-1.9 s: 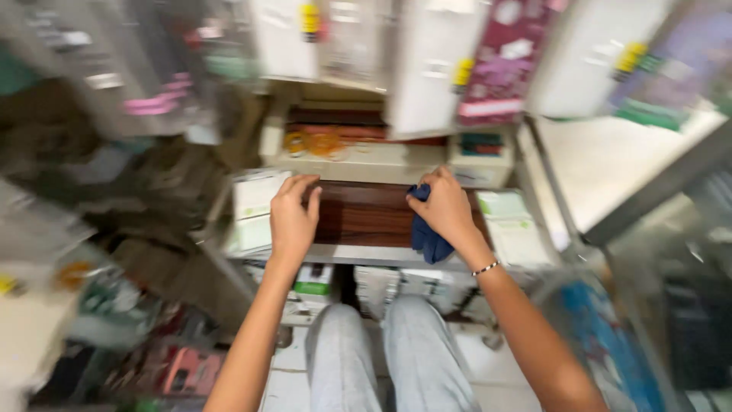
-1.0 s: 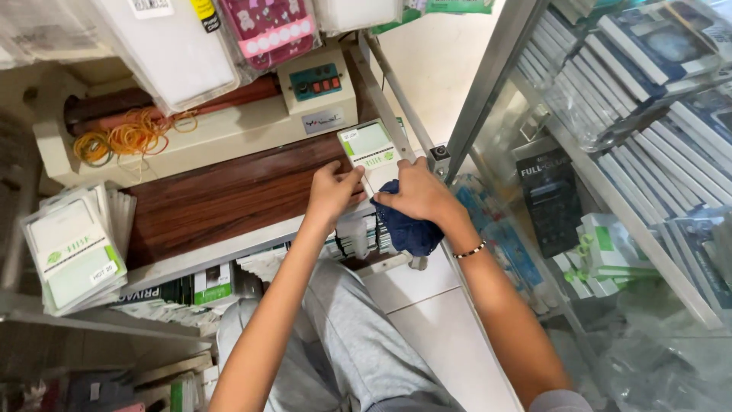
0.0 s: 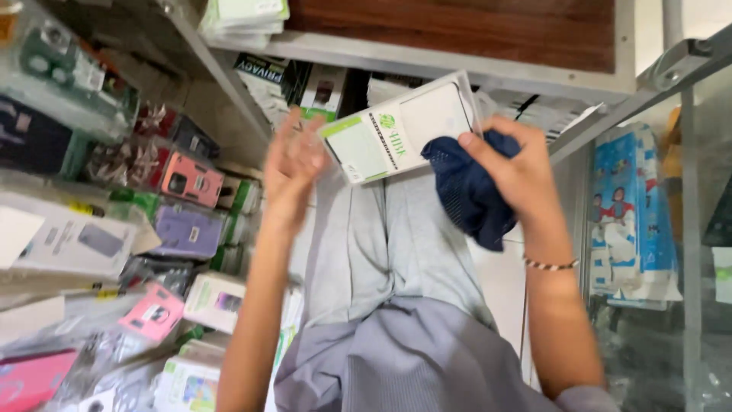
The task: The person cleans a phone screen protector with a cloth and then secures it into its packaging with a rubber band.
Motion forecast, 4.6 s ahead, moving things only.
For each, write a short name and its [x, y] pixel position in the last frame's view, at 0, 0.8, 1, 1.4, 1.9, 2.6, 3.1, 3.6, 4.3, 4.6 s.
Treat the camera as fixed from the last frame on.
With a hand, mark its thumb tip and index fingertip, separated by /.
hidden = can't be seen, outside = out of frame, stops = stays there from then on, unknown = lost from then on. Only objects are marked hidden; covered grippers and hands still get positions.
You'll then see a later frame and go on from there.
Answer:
dark blue cloth: [471, 189] [410, 159] [405, 171] [400, 171] [382, 170] [365, 159] [373, 166] [382, 156] [371, 167] [364, 168]
white and green screen protector package: [400, 129] [371, 186] [366, 177] [371, 168] [361, 154] [349, 167] [352, 179] [340, 160] [349, 150] [341, 148]
left hand: [325, 162]/[301, 111] [390, 164]/[390, 137] [384, 155]/[383, 128] [391, 156]/[392, 113] [383, 163]/[383, 122] [365, 152]/[365, 116] [366, 160]/[368, 138] [355, 156]/[352, 115] [363, 159]/[367, 113] [355, 156]/[366, 113]
right hand: [463, 142]/[470, 147] [408, 128]/[394, 105] [429, 126]/[412, 100] [415, 139]/[395, 134] [369, 152]/[375, 137] [371, 123]/[358, 110] [366, 128]/[355, 115] [385, 124]/[376, 108] [375, 136]/[369, 123] [370, 148]/[361, 136]

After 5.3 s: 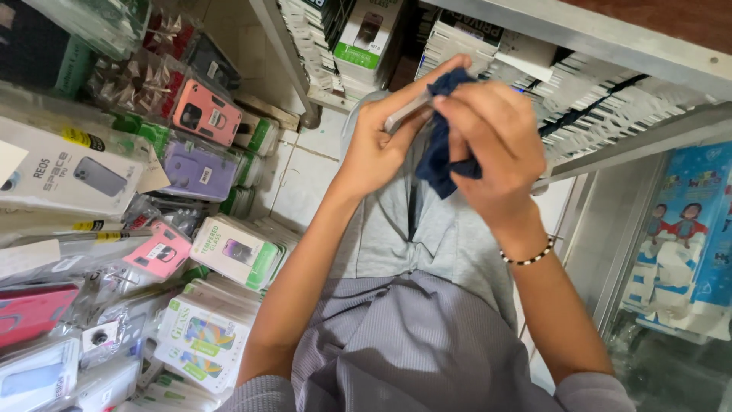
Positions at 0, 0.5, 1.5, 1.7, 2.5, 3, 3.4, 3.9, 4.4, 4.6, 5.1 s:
dark blue cloth: [441, 137] [477, 132] [426, 164] [433, 157] [456, 129] [470, 112] [514, 86] [381, 119] [375, 136] [434, 94] [432, 117]
white and green screen protector package: [414, 109] [437, 98] [439, 91] [432, 91] [429, 103] [430, 116] [439, 115] [421, 106] [407, 102] [410, 119] [404, 126]
left hand: [420, 122]/[455, 69] [432, 118]/[463, 67] [430, 118]/[456, 59] [433, 117]/[461, 72] [442, 117]/[453, 70] [439, 114]/[446, 53] [386, 57]/[440, 17] [340, 55]/[419, 17] [337, 43]/[423, 18] [359, 53]/[442, 48] [347, 56]/[439, 58]
right hand: [456, 115]/[446, 103] [494, 96]/[505, 60] [420, 138]/[417, 112] [436, 119]/[433, 96] [474, 77]/[475, 58] [493, 64]/[488, 42] [562, 19]/outside [376, 149]/[360, 114] [374, 150]/[358, 123] [438, 75]/[429, 43] [438, 107]/[433, 79]

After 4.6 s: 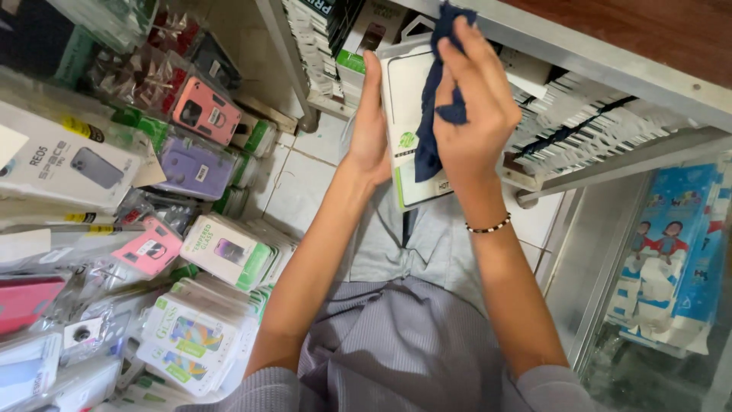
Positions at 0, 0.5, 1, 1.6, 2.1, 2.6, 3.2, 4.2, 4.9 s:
dark blue cloth: [439, 97] [437, 120] [429, 148] [414, 175] [405, 178] [386, 165] [385, 124] [402, 100] [409, 135]
white and green screen protector package: [414, 121] [408, 128] [397, 104] [381, 100] [391, 108] [400, 116] [417, 125] [409, 182] [398, 176]
left hand: [366, 54]/[447, 52] [354, 57]/[445, 62] [330, 41]/[420, 20] [307, 52]/[381, 18] [317, 57]/[393, 26] [332, 65]/[402, 35] [368, 94]/[416, 69] [388, 116]/[427, 104] [414, 115]/[433, 97]
right hand: [444, 78]/[437, 46] [443, 110]/[439, 82] [431, 145]/[424, 124] [417, 182]/[411, 160] [411, 191]/[401, 164] [402, 175]/[388, 146] [387, 137]/[377, 114] [402, 152]/[387, 110] [406, 144]/[409, 106]

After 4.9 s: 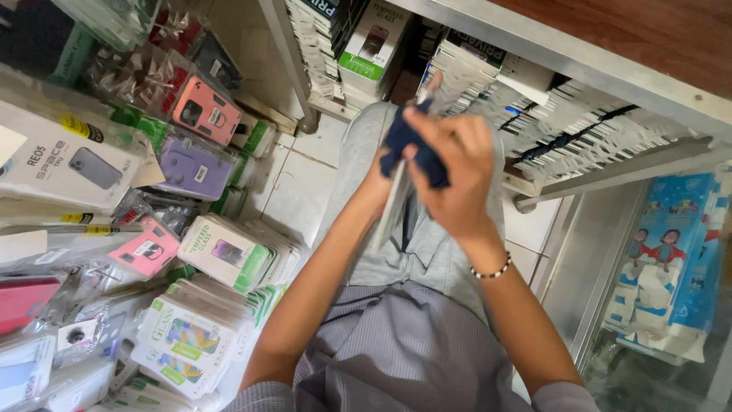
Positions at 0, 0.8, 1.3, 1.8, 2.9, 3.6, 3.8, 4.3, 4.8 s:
dark blue cloth: [412, 143] [421, 116] [410, 136] [427, 115] [386, 170] [401, 206] [408, 200] [418, 181] [411, 191]
white and green screen protector package: [399, 183] [404, 186] [402, 184] [409, 177] [397, 160] [390, 146] [401, 139] [430, 128] [415, 122]
left hand: [416, 123]/[435, 105] [415, 127]/[428, 134] [414, 129]/[427, 135] [419, 117]/[436, 122] [389, 104]/[408, 68] [376, 88]/[390, 96] [392, 111]/[417, 112] [403, 117]/[430, 112] [401, 114]/[427, 112]
right hand: [408, 152]/[412, 115] [423, 136]/[419, 104] [418, 149]/[411, 123] [430, 125]/[424, 99] [393, 177]/[383, 151] [403, 221]/[390, 202] [410, 215]/[397, 193] [420, 195]/[417, 173] [417, 194]/[414, 178]

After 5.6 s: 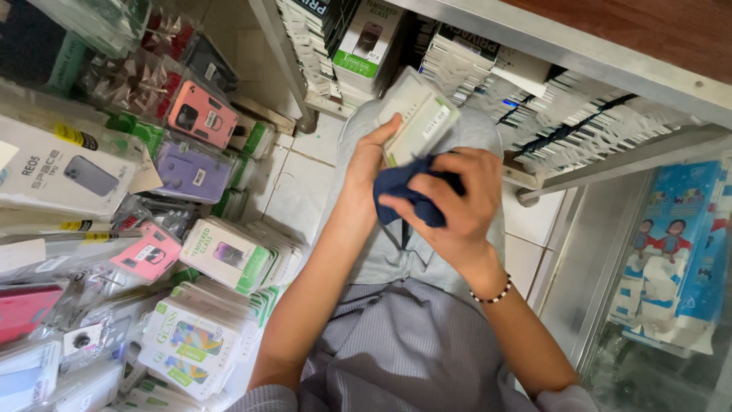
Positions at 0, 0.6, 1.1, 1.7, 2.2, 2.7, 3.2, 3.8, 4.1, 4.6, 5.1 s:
dark blue cloth: [409, 191] [419, 201] [434, 188] [422, 203] [459, 155] [480, 146] [494, 96] [437, 56] [444, 48] [422, 93] [442, 63]
white and green screen protector package: [413, 119] [415, 117] [392, 102] [418, 83] [434, 127] [433, 137] [403, 123] [410, 138] [413, 129] [398, 110] [411, 140]
left hand: [395, 115]/[422, 117] [397, 111]/[425, 114] [384, 96]/[400, 91] [402, 107]/[401, 66] [436, 166]/[425, 96] [442, 189]/[426, 100] [408, 132]/[353, 73] [384, 119]/[424, 102] [382, 118]/[426, 109] [366, 112]/[412, 103] [386, 124]/[432, 117]
right hand: [385, 201]/[422, 182] [408, 172]/[432, 171] [420, 160]/[442, 162] [398, 180]/[419, 176] [447, 121]/[467, 127] [490, 93]/[498, 105] [562, 94]/[565, 41] [423, 92]/[435, 47] [423, 102]/[427, 52] [408, 156]/[407, 111] [425, 106]/[433, 69]

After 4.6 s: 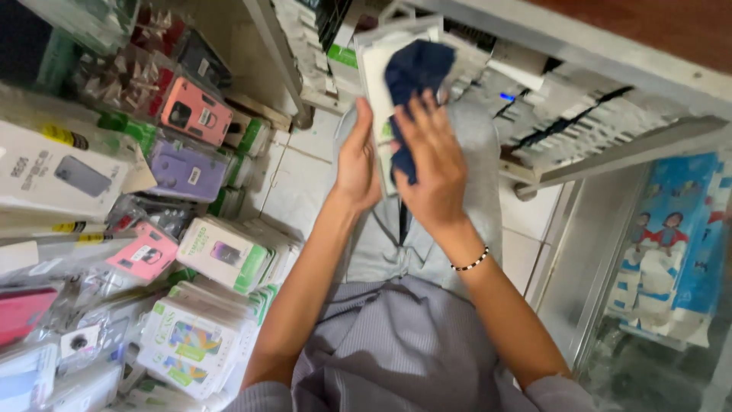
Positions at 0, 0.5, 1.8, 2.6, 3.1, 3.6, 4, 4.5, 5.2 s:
dark blue cloth: [414, 92] [433, 61] [415, 174] [375, 151] [360, 161] [437, 91] [395, 176] [383, 144] [434, 154]
white and green screen protector package: [391, 109] [405, 138] [371, 108] [409, 130] [403, 137] [401, 153] [394, 124] [397, 115] [409, 154]
left hand: [359, 111]/[405, 102] [379, 123]/[425, 115] [402, 124]/[319, 66] [362, 133]/[419, 115] [352, 139]/[409, 125] [379, 149]/[411, 141] [359, 119]/[393, 114] [358, 125]/[381, 129] [417, 137]/[416, 91]
right hand: [402, 155]/[400, 110] [417, 105]/[425, 67] [401, 172]/[416, 144] [378, 186]/[378, 159] [354, 181]/[364, 167] [431, 96]/[445, 90] [385, 206]/[390, 187] [367, 176]/[376, 157] [435, 130]/[442, 126]

